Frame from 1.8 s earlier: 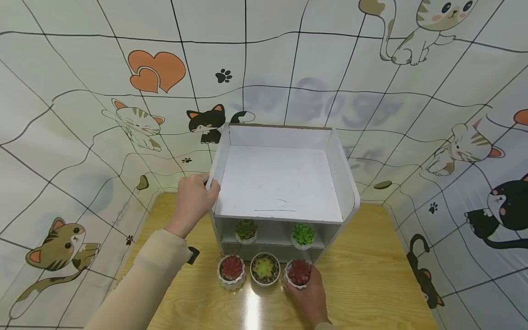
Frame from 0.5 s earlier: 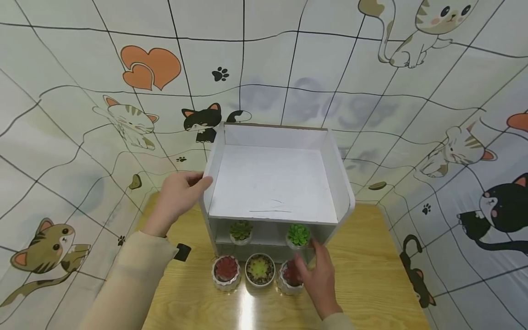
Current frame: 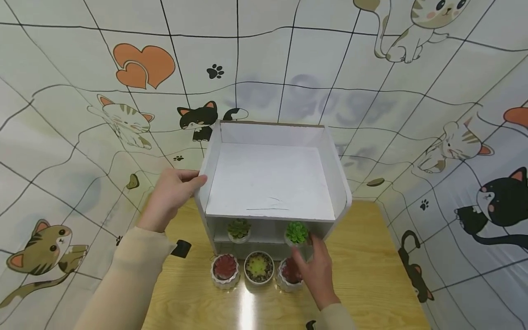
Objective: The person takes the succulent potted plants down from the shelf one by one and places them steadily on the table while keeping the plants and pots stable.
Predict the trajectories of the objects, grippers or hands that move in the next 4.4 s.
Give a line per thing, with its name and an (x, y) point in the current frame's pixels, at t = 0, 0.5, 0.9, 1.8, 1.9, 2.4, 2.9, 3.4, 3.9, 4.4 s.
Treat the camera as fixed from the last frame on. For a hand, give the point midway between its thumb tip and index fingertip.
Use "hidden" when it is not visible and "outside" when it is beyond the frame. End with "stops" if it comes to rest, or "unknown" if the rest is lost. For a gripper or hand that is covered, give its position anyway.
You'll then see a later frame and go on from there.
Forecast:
bright green succulent in small white pot: (297, 234) (297, 234) (297, 234) (299, 234) (298, 234) (299, 236) (302, 242) (308, 247) (314, 250) (319, 254)
right hand: (305, 241) (300, 238) (300, 237) (301, 237) (302, 236) (301, 239) (304, 244) (310, 249) (315, 252) (322, 255)

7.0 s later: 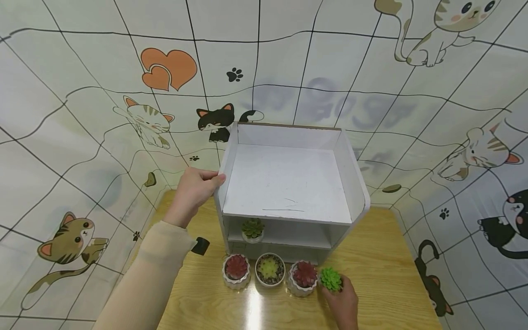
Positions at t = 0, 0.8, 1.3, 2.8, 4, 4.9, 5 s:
right hand: (334, 282) (333, 284) (334, 285) (362, 224) (363, 182) (361, 194) (363, 196)

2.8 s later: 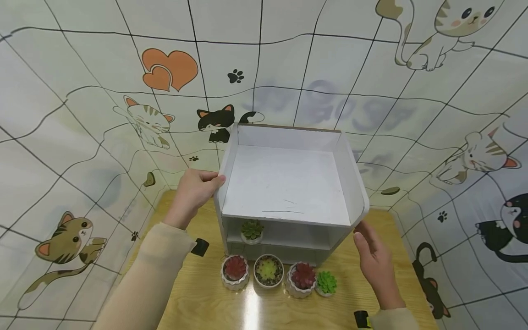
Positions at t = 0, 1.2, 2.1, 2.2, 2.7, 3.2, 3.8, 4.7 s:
left hand: (226, 177) (226, 177) (225, 177) (223, 178) (222, 199) (231, 228) (244, 235) (254, 232)
right hand: (361, 226) (363, 185) (360, 196) (362, 198) stops

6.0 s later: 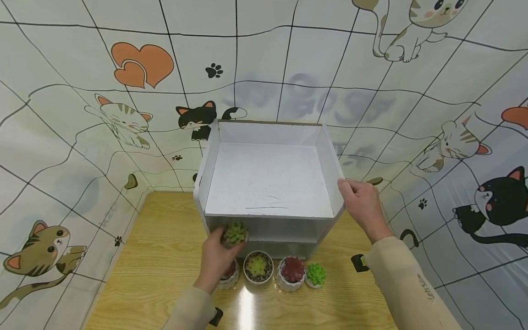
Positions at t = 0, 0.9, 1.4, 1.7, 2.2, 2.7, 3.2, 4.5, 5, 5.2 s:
olive green succulent in small white pot: (235, 236) (233, 253) (236, 266) (239, 275) (243, 285) (243, 292) stops
left hand: (240, 234) (240, 254) (242, 269) (243, 276) (248, 287) (249, 293) stops

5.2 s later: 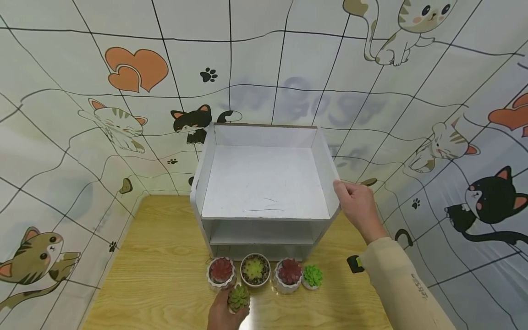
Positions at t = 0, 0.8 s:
left hand: (244, 299) (231, 297)

